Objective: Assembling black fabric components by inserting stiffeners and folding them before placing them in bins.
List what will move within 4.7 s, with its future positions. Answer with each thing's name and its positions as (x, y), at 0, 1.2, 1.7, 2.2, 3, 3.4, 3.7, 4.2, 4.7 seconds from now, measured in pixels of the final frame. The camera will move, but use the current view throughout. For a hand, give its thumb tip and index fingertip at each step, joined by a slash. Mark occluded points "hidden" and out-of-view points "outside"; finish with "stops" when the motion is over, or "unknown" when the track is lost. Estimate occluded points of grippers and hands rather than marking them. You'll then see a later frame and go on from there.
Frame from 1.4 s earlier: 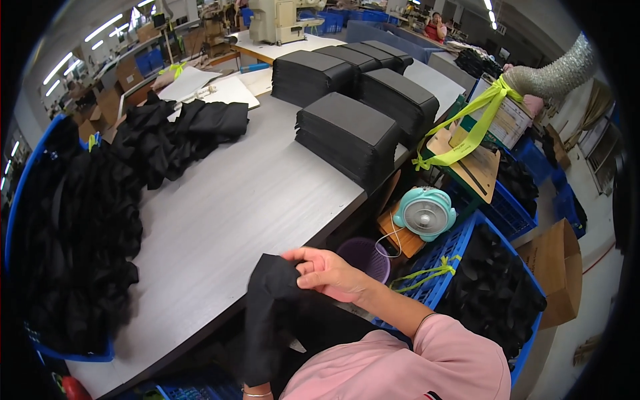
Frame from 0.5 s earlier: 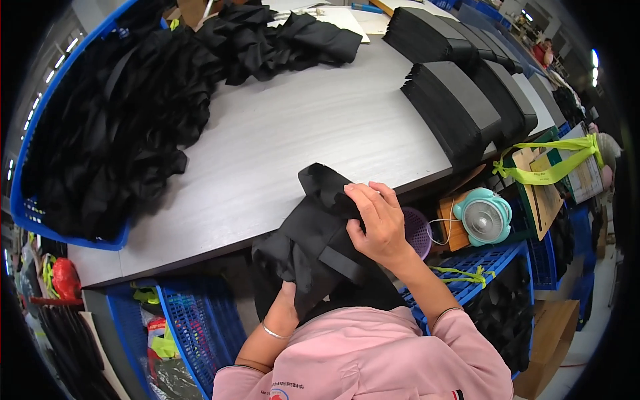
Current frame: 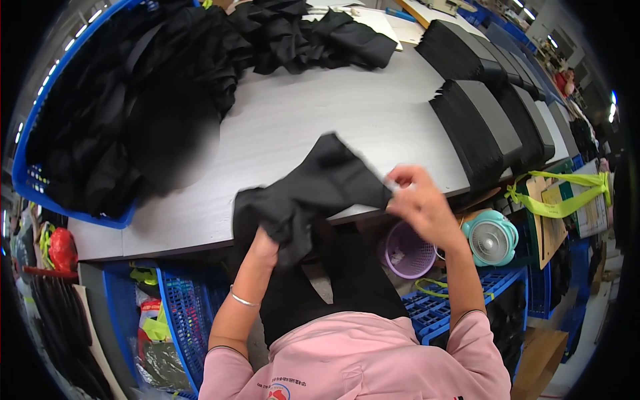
black fabric pouch with loop: (308, 195) (343, 162) (335, 148) (338, 144) stops
dark gray stiffener sheet: (490, 115) (490, 115) (490, 115) (490, 115) (490, 115) (490, 115) (494, 112) (435, 182) (373, 224)
left hand: (276, 209)/(296, 203) (340, 175)/(341, 151) (312, 173)/(302, 150) (328, 178)/(309, 149) (305, 178)/(299, 166) (296, 175)/(296, 167) (291, 174)/(292, 166) (391, 229)/(388, 207) (379, 244)/(397, 221)
right hand: (395, 211)/(399, 207) (403, 164)/(381, 161) (394, 157)/(395, 149) (392, 167)/(393, 145) (490, 124)/(492, 118) (485, 126)/(490, 120) (484, 125)/(488, 133) (420, 220)/(423, 202) (394, 259)/(398, 258)

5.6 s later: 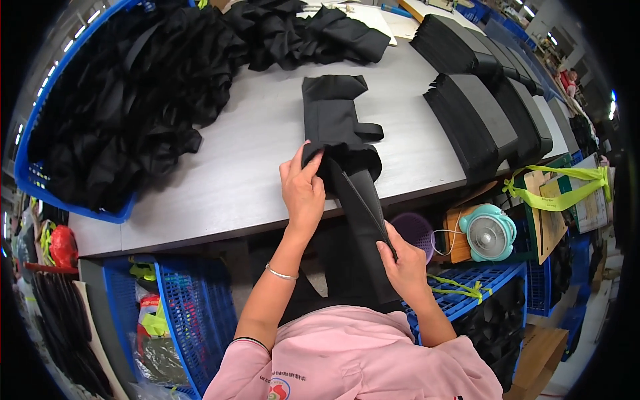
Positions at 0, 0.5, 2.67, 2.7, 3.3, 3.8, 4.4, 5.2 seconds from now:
black fabric pouch with loop: (333, 125) (373, 153) (371, 161) (370, 163) (343, 170) (333, 200) (347, 241) (351, 241)
left hand: (312, 179)/(323, 156) (364, 227)/(387, 218) (346, 233)/(351, 223) (348, 235)/(354, 227) (351, 249)/(355, 244) (308, 223)/(320, 218) (320, 244)/(326, 232) (336, 233)/(338, 217)
right hand: (381, 244)/(385, 221) (363, 209)/(366, 202) (348, 221)/(347, 209) (344, 224)/(345, 214) (337, 228)/(335, 223) (332, 257)/(325, 247) (372, 232)/(366, 232) (366, 225)/(369, 214)

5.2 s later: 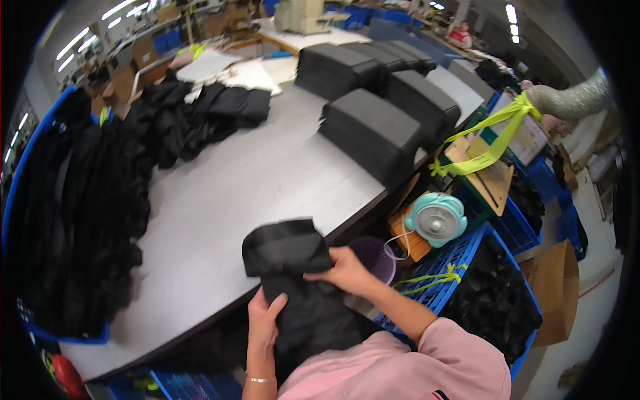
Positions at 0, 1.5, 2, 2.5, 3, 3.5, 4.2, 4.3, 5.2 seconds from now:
black fabric pouch with loop: (300, 295) (276, 284) (351, 256) (518, 356) (481, 278) hidden hidden hidden hidden
black fabric pouch with loop: hidden hidden hidden hidden hidden hidden (194, 232) (221, 244) (279, 235)
left hand: (284, 294)/(281, 279) (255, 287)/(244, 276) (318, 282)/(308, 262) (281, 289)/(273, 276) (291, 298)/(291, 288) (207, 289)/(202, 281) (212, 270)/(207, 261) (229, 285)/(223, 274) (310, 278)/(318, 266)
right hand: (305, 276)/(305, 265) (332, 293)/(348, 290) (381, 281)/(383, 270) (507, 374)/(507, 374) (482, 288)/(493, 278) (288, 211)/(287, 196) (283, 221)/(281, 205) (269, 241)/(264, 224) (283, 271)/(278, 259)

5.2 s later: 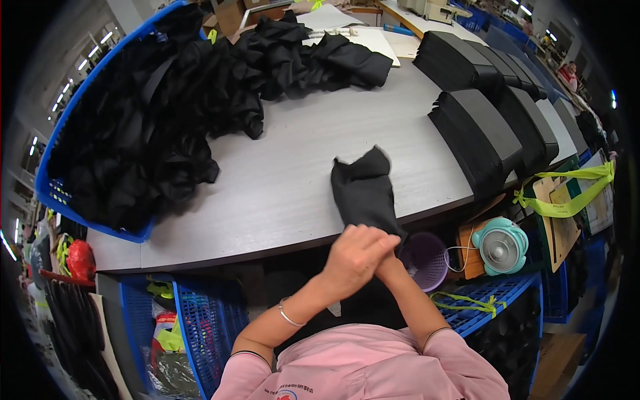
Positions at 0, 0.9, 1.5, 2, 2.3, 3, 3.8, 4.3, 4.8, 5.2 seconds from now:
black fabric pouch with loop: (366, 197) (397, 260) (407, 216) (310, 221) (328, 241) (383, 289) (309, 259) (312, 268) (316, 258) (305, 242)
left hand: (382, 248)/(396, 239) (374, 211)/(372, 201) (397, 263)/(390, 261) (282, 159)/(289, 168) (316, 187)/(320, 196) (405, 307)/(413, 300) (327, 273)/(324, 256) (318, 273)/(317, 241) (333, 271)/(333, 242) (314, 243)/(307, 213)
right hand: (352, 233)/(353, 220) (382, 224)/(387, 200) (395, 215)/(393, 199) (326, 294)/(318, 266) (385, 242)/(396, 219) (328, 259)/(326, 264) (374, 241)/(374, 233) (373, 259)/(360, 256) (371, 230)/(363, 208) (366, 262)/(378, 251)

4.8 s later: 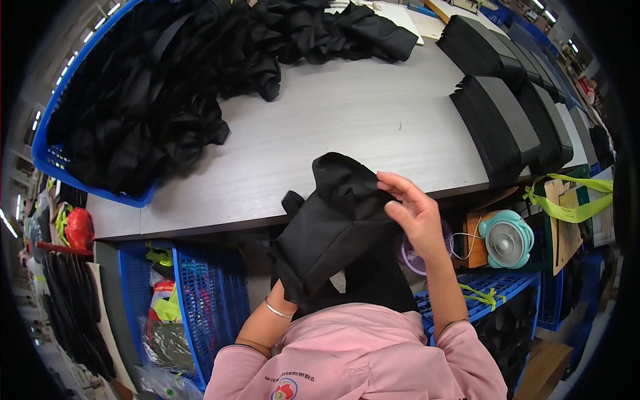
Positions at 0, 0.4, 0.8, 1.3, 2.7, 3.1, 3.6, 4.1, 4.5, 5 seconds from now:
black fabric pouch with loop: (330, 228) (319, 210) (356, 137) (357, 149) (361, 135) (366, 141) (365, 135) stops
dark gray stiffener sheet: (508, 112) (508, 112) (508, 112) (508, 112) (508, 112) (508, 112) (508, 112) (482, 145) (427, 218) (370, 225)
left hand: (345, 244)/(347, 213) (327, 213)/(322, 181) (345, 206)/(343, 184) (315, 145)/(327, 141) (326, 169)/(322, 158) (331, 172)/(350, 142) (350, 145)/(342, 138) (394, 213)/(391, 190) (401, 230)/(419, 239) (374, 237)/(389, 199)
right hand: (391, 203)/(384, 179) (383, 236)/(396, 226) (406, 109)/(404, 99) (359, 165)/(355, 158) (399, 157)/(399, 147) (404, 165)/(404, 151) (504, 131)/(517, 123) (469, 175)/(473, 180) (406, 260)/(410, 259) (404, 269)/(408, 269)

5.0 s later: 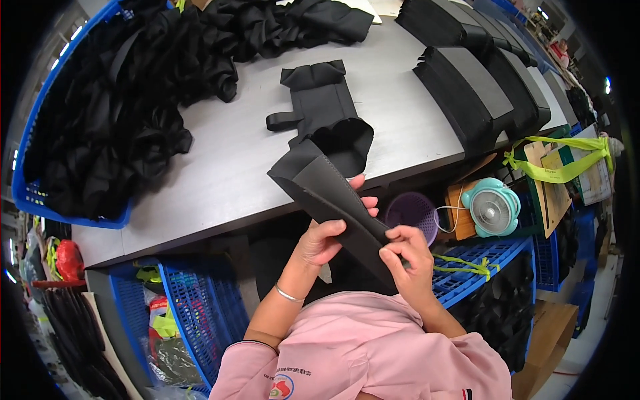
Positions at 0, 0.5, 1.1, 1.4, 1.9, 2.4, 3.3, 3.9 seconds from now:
black fabric pouch with loop: (326, 115) (326, 115) (337, 103) (336, 124) (348, 131) (363, 143) (363, 147) (358, 133)
dark gray stiffener sheet: (340, 212) (339, 214) (362, 207) (363, 212) (365, 219) (371, 217) hidden hidden
left hand: (345, 224)/(358, 182) (354, 221)/(356, 198) (327, 165)/(345, 148) (362, 209)/(380, 197) (344, 216)/(329, 175) (353, 210)/(362, 177) (365, 216)/(377, 179) (317, 209)/(312, 182)
right hand: (384, 252)/(388, 252) (372, 249)/(369, 234) (377, 213)/(376, 193) (353, 187)/(355, 181) (376, 169)/(362, 162) (384, 171)/(371, 162) (388, 175)/(370, 169) (366, 173)/(371, 157)

